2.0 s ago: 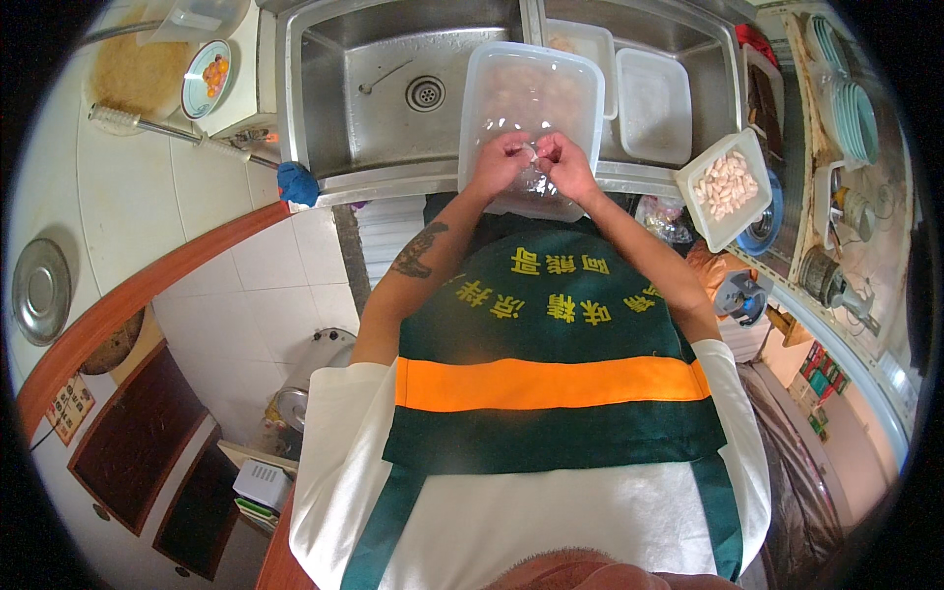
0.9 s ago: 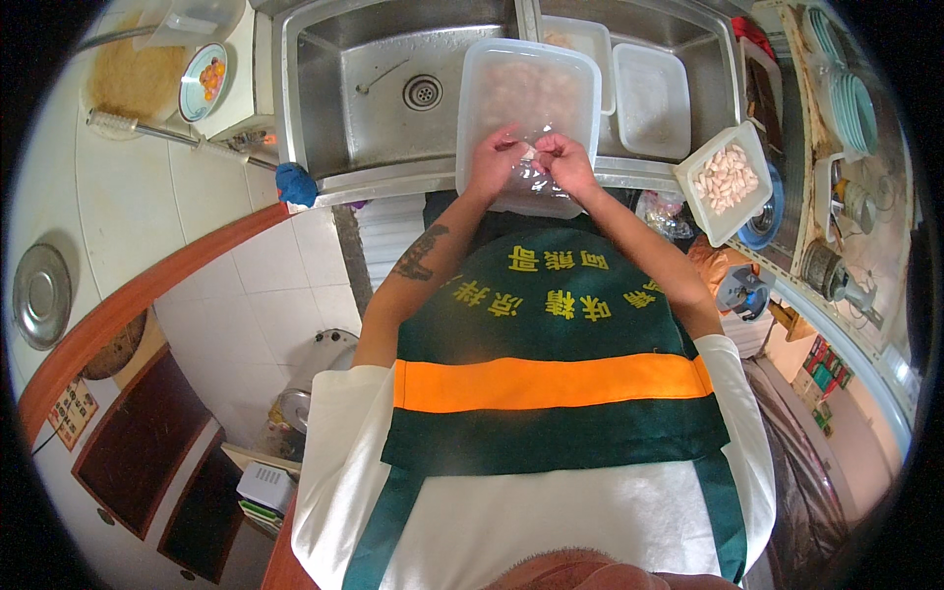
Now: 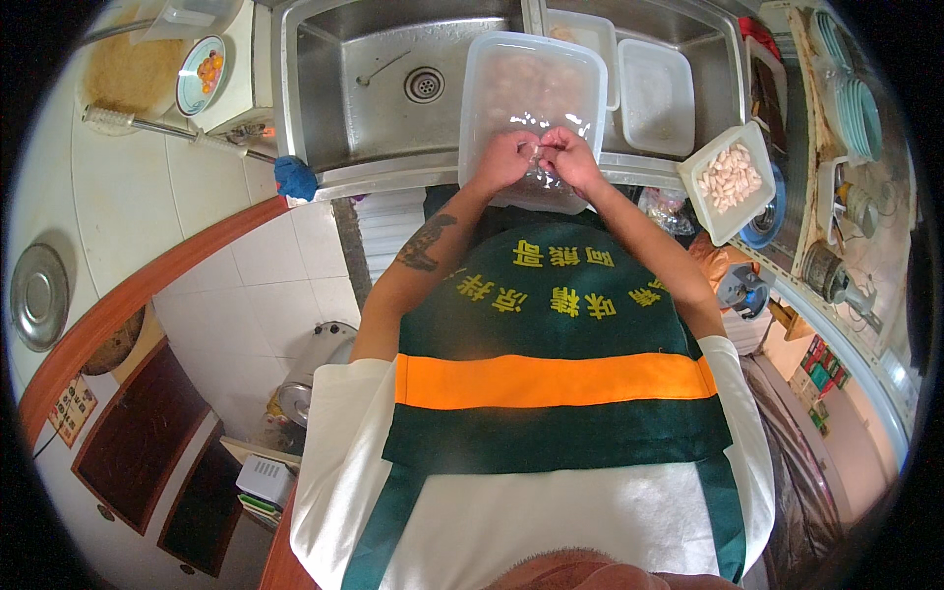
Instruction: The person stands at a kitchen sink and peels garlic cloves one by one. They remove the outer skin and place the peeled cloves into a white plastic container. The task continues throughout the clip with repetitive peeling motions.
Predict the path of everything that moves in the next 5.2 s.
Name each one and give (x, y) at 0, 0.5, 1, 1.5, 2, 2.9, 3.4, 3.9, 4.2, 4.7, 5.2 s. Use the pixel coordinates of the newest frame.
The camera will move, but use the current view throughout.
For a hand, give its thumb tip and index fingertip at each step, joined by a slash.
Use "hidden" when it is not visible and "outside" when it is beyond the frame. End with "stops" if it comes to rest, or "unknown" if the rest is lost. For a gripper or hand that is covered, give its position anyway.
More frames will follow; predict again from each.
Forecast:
left hand: (529, 150)/(536, 143) (526, 159)/(530, 151) (529, 146)/(532, 138) (526, 153)/(533, 146) (514, 140)/(517, 130) (516, 145)/(519, 136) (524, 147)/(531, 141) (522, 148)/(530, 140) (524, 144)/(527, 136) stops
right hand: (541, 151)/(541, 146) (538, 154)/(532, 146) (547, 144)/(538, 142) (538, 151)/(535, 153) (539, 137)/(548, 138) (526, 140)/(523, 145) (536, 140)/(535, 149) (541, 137)/(539, 137) (539, 140)/(534, 140) (542, 146)/(534, 136) (544, 154)/(535, 138)

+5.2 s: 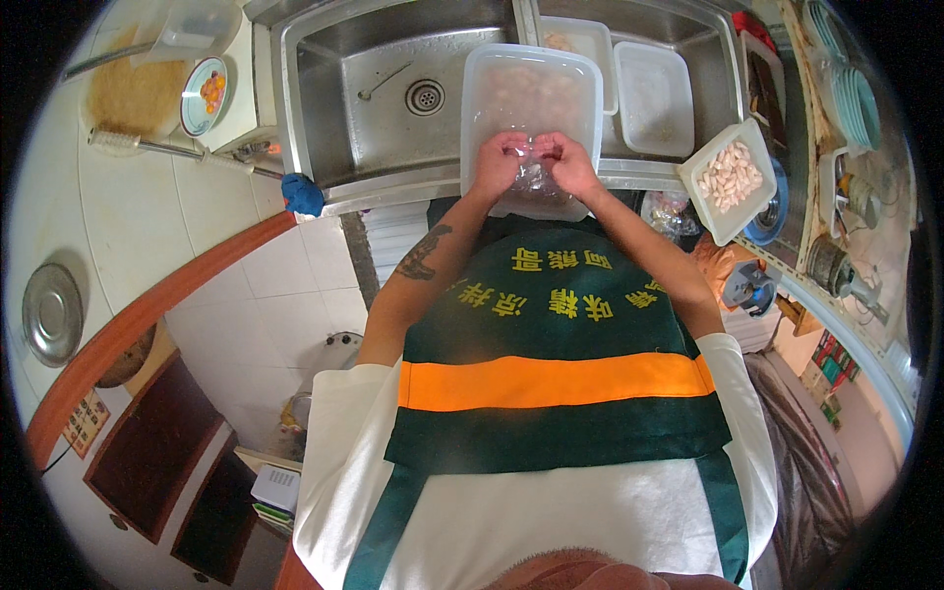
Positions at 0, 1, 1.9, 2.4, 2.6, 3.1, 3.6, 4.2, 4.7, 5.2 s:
pale garlic clove: (527, 149) (698, 150) hidden hidden hidden hidden hidden hidden hidden hidden
left hand: (520, 151)/(524, 139) (541, 181)/(548, 175) (524, 154)/(523, 143) (523, 157)/(522, 144) (518, 153)/(516, 140) (517, 153)/(517, 142) (528, 156)/(525, 142) (528, 157)/(531, 146) stops
right hand: (545, 162)/(536, 147) (706, 155)/(699, 150) (532, 155)/(531, 154) (532, 154)/(530, 154) (545, 158)/(542, 161) (546, 158)/(546, 158) (535, 155)/(534, 152) (538, 153)/(534, 156) (544, 153)/(542, 151) (545, 155)/(542, 152)

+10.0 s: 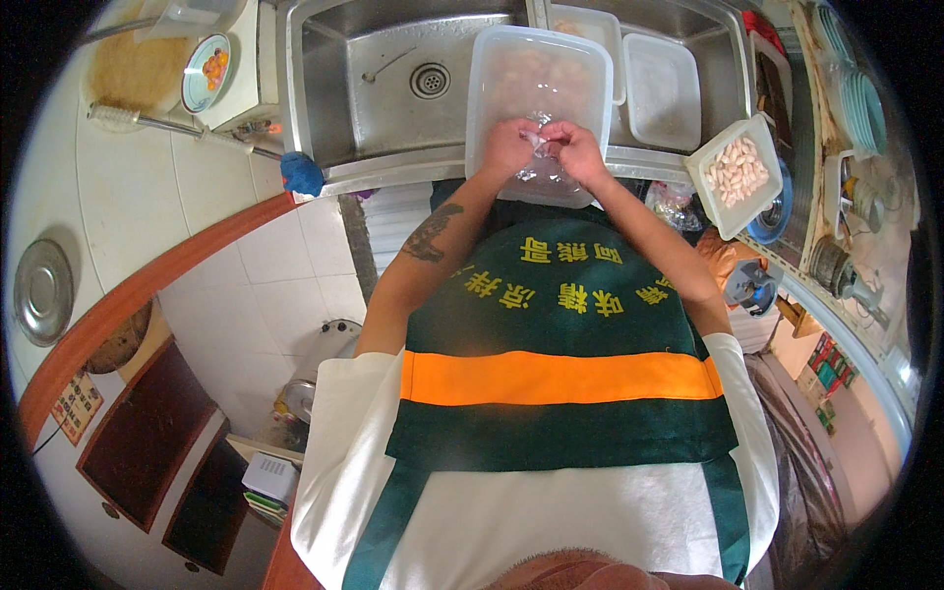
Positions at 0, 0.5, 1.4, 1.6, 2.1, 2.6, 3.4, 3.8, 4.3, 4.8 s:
pale garlic clove: (535, 140) (565, 139) hidden hidden hidden hidden hidden hidden hidden hidden
pale garlic clove: hidden hidden hidden hidden (531, 124) (536, 130) (537, 137) (536, 136) (555, 120) hidden
left hand: (530, 139)/(532, 130) (561, 150)/(570, 139) (503, 110)/(503, 103) (511, 121)/(511, 114) (530, 119)/(534, 116) (538, 138)/(541, 124) (534, 139)/(539, 129) (536, 136)/(539, 124) (517, 132)/(519, 114) (525, 120)/(522, 115)
right hand: (545, 145)/(542, 134) (578, 140)/(574, 135) (539, 128)/(535, 126) (542, 134)/(538, 130) (541, 138)/(535, 127) (546, 131)/(541, 127) (547, 142)/(544, 134) (545, 146)/(542, 135) (564, 129)/(562, 124) (716, 156)/(705, 147)

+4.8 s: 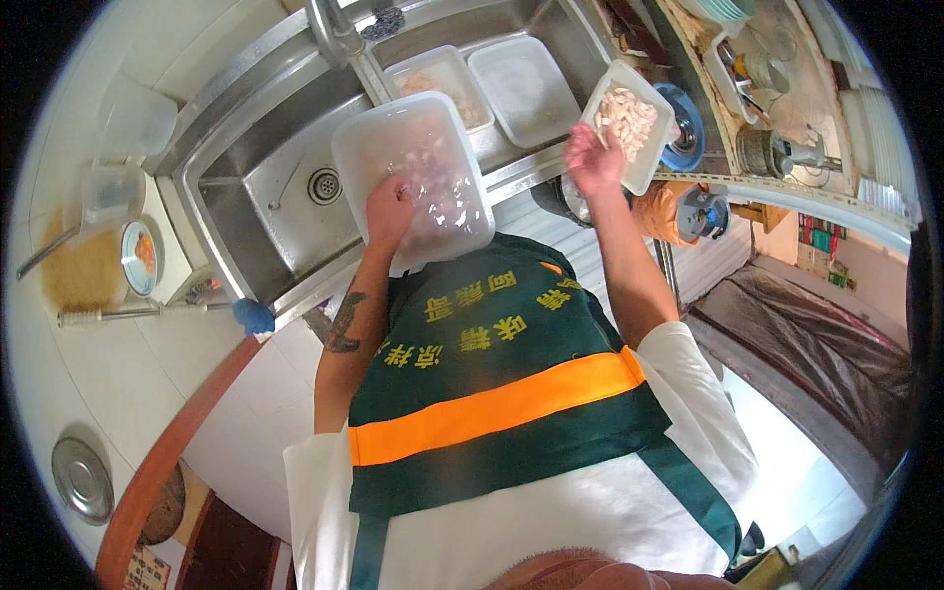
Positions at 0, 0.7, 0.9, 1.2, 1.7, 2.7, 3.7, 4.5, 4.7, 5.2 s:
left hand: (408, 189)/(404, 186) (423, 201)/(422, 194) (419, 199)/(419, 194) (421, 202)/(425, 195) (427, 205)/(426, 197) (431, 202)/(429, 196) (429, 205)/(429, 198) (432, 203)/(430, 192) (428, 202)/(423, 189) (425, 201)/(421, 187)
right hand: (588, 126)/(574, 124) (430, 195)/(427, 193) (439, 207)/(436, 207) (431, 198)/(428, 198) (432, 200)/(430, 201) (432, 198)/(432, 201) (430, 200)/(437, 207) (437, 198)/(435, 192) stops

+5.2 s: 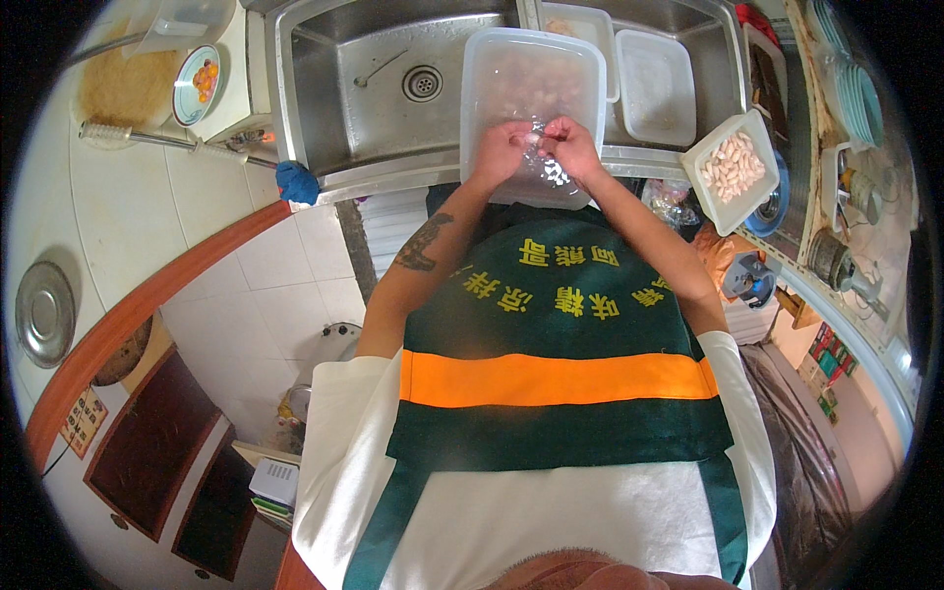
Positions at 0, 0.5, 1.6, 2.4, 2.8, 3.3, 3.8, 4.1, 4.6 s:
pale garlic clove: (533, 137) (533, 137) (535, 133) (535, 139) (537, 139) (537, 142) (551, 144) hidden hidden
left hand: (529, 140)/(529, 126) (525, 141)/(525, 127) (528, 138)/(530, 124) (529, 146)/(526, 131) (539, 143)/(536, 130) (535, 144)/(536, 137) (548, 147)/(557, 143) (556, 128)/(557, 121) (523, 110)/(514, 96)
right hand: (541, 142)/(544, 134) (543, 138)/(537, 135) (539, 142)/(542, 133) (544, 144)/(542, 136) (543, 138)/(544, 131) (542, 141)/(543, 137) (558, 153)/(555, 143) (659, 144)/(658, 139) (619, 129)/(615, 120)

